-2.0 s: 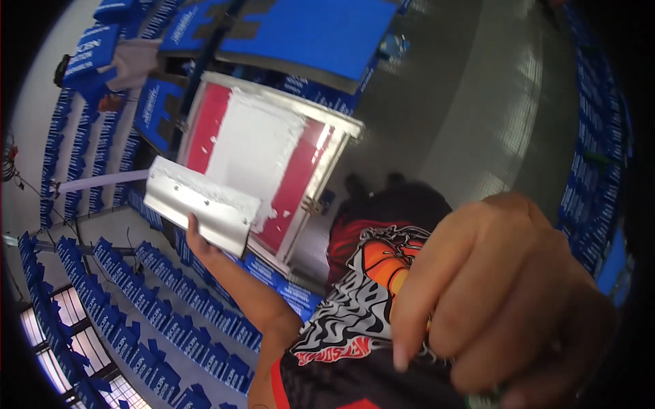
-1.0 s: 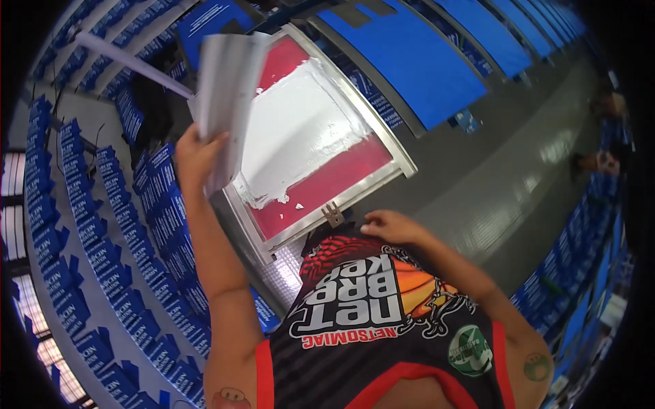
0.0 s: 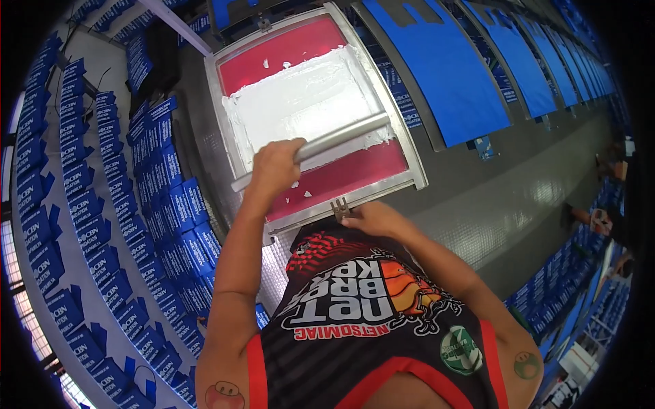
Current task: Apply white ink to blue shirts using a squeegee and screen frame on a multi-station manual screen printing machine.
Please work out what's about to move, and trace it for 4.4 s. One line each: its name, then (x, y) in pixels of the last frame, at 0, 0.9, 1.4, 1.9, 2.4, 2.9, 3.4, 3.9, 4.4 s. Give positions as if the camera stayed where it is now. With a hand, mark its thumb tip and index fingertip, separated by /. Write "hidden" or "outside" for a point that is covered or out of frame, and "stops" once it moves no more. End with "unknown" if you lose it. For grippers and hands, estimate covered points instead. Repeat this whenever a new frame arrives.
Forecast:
aluminum squeegee: (315, 151) (306, 136) (314, 141) (294, 70) (284, 59) (286, 65) (327, 171) (308, 115) (235, 132)
left hand: (292, 159)/(301, 144) (258, 161)/(253, 152) (262, 167)/(262, 158) (263, 95)/(255, 83) (281, 69)/(279, 57) (280, 72)/(279, 59) (313, 175)/(319, 158) (298, 117)/(301, 107) (221, 132)/(222, 134)
right hand: (351, 224)/(358, 217) (366, 114)/(360, 112) (371, 122)/(363, 116) (340, 60)/(333, 46) (340, 219)/(344, 228) (343, 219)/(342, 222) (337, 214)/(340, 218) (342, 218)/(348, 222) (413, 134)/(411, 148)

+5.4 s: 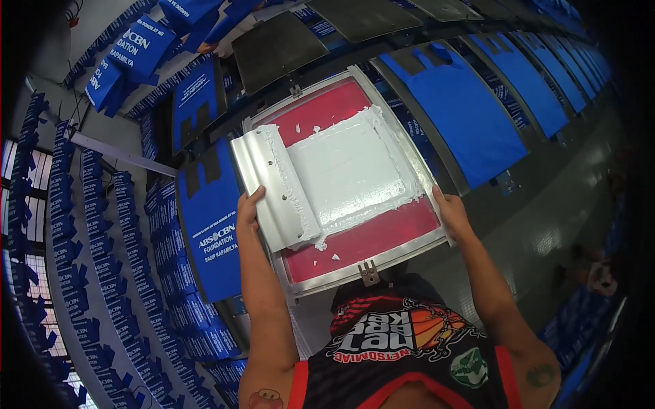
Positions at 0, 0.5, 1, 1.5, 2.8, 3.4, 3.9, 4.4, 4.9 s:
aluminum squeegee: (274, 188) (285, 183) (337, 174) (354, 212) (335, 165) (324, 138) (321, 128) (320, 131) (361, 221)
left hand: (262, 187)/(263, 187) (279, 182)/(276, 178) (326, 176)/(330, 166) (340, 223)/(347, 207) (297, 196)/(291, 186) (315, 152)/(308, 140) (317, 136)/(312, 124) (316, 139)/(312, 126) (351, 225)/(352, 211)
right hand: (434, 188)/(435, 203) (438, 186)/(448, 188) (382, 273)/(383, 276) (386, 272)/(392, 269) (385, 149)/(381, 148) (366, 118)/(361, 108) (380, 270)/(385, 277) (382, 271)/(384, 274) (379, 270)/(380, 272)

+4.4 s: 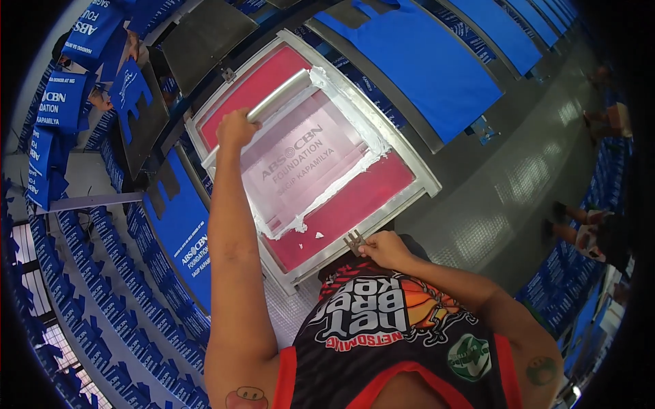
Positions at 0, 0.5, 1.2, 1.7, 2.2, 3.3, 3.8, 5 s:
aluminum squeegee: (260, 116) (325, 203) (253, 166) (243, 188) (366, 93) (374, 68) (410, 46) (460, 113)
screen printing frame with red mesh: (305, 158) (302, 150) (292, 152) (319, 145) (438, 71) (422, 65) (411, 70) (402, 77)
left hand: (258, 126)/(250, 113) (316, 210)/(313, 195) (249, 174)/(239, 169) (233, 194)/(231, 189) (359, 93)/(349, 96) (379, 72)/(361, 71) (421, 67)/(397, 55) (432, 137)/(429, 129)
right hand: (360, 250)/(364, 251) (358, 246)/(360, 247) (376, 207)/(387, 207) (416, 139)/(418, 151) (506, 90)/(501, 101) (489, 142)/(488, 148) (476, 150)/(474, 155) (484, 88)/(484, 89)

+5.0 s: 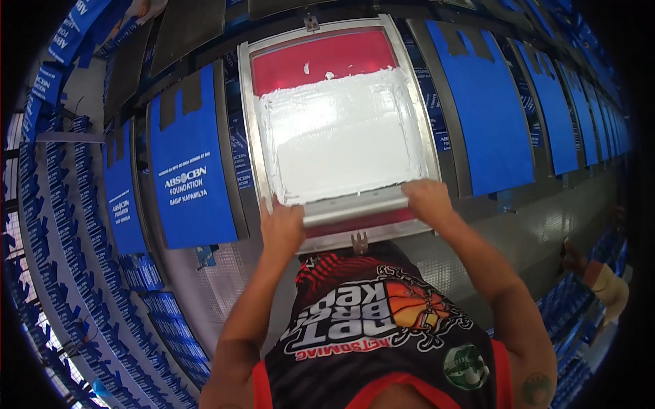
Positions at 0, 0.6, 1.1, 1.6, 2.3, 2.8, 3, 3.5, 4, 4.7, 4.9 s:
aluminum squeegee: (353, 207) (350, 168) (345, 154) (333, 88) (327, 63) (327, 91) (342, 159) (325, 98) (345, 188) (331, 112) (350, 192)
screen printing frame with red mesh: (336, 133) (336, 133) (336, 133) (336, 133) (340, 150) (335, 140) (336, 128) (332, 135) (336, 131) stops
left hand: (304, 217)/(302, 209) (292, 179)/(292, 169) (286, 170)/(286, 166) (323, 93)/(317, 77) (315, 72)/(311, 56) (320, 101)/(319, 87) (330, 160)/(335, 151) (317, 111)/(321, 95) (328, 192)/(334, 182) (280, 134)/(275, 130) (289, 197)/(290, 193)
right hand: (412, 191)/(411, 191) (407, 153)/(403, 150) (401, 143)/(397, 140) (383, 110)/(387, 91) (365, 263)/(361, 266) (359, 251)/(358, 252) (358, 247)/(356, 248) (357, 251)/(355, 252) (381, 245)/(386, 223) (395, 109)/(393, 108) (408, 164)/(405, 165)

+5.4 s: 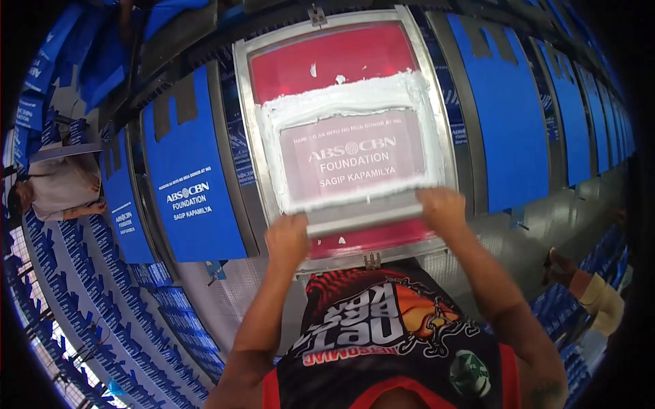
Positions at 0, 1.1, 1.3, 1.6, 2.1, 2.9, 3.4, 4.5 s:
aluminum squeegee: (362, 215) (335, 81) (332, 76) (333, 72) (334, 80) (335, 108) (280, 147) (450, 111)
screen printing frame with red mesh: (346, 138) (348, 146) (350, 149) (353, 150) (356, 154) (351, 144) (360, 147) (511, 136)
left hand: (299, 219)/(303, 211) (331, 93)/(326, 76) (328, 89)/(324, 70) (328, 85)/(325, 65) (328, 94)/(324, 73) (329, 123)/(332, 108) (277, 152)/(269, 142) (450, 114)/(435, 108)
right hand: (427, 189)/(422, 189) (374, 268)/(375, 269) (376, 272)/(377, 275) (379, 276)/(376, 273) (372, 270)/(371, 272) (370, 266)/(369, 267) (445, 222)/(448, 221) (551, 178)/(541, 181)

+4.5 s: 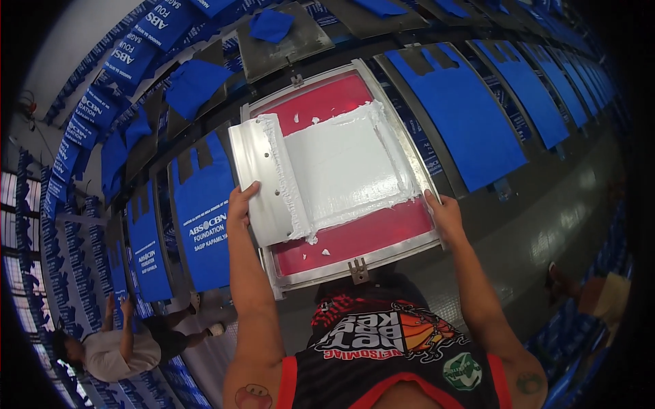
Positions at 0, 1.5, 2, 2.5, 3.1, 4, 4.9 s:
aluminum squeegee: (266, 180) (284, 172) (288, 176) (304, 188) (343, 212) (347, 224) (319, 131)
left hand: (256, 184)/(256, 182) (286, 181)/(279, 170) (287, 187)/(279, 176) (302, 198)/(291, 182) (334, 223)/(334, 209) (290, 241)/(294, 233) (285, 153)/(279, 140)
right hand: (426, 193)/(426, 201) (437, 226)/(432, 208) (482, 266)/(479, 265) (525, 311)/(516, 308) (383, 232)/(386, 202) (401, 198)/(398, 197) (366, 121)/(357, 104)

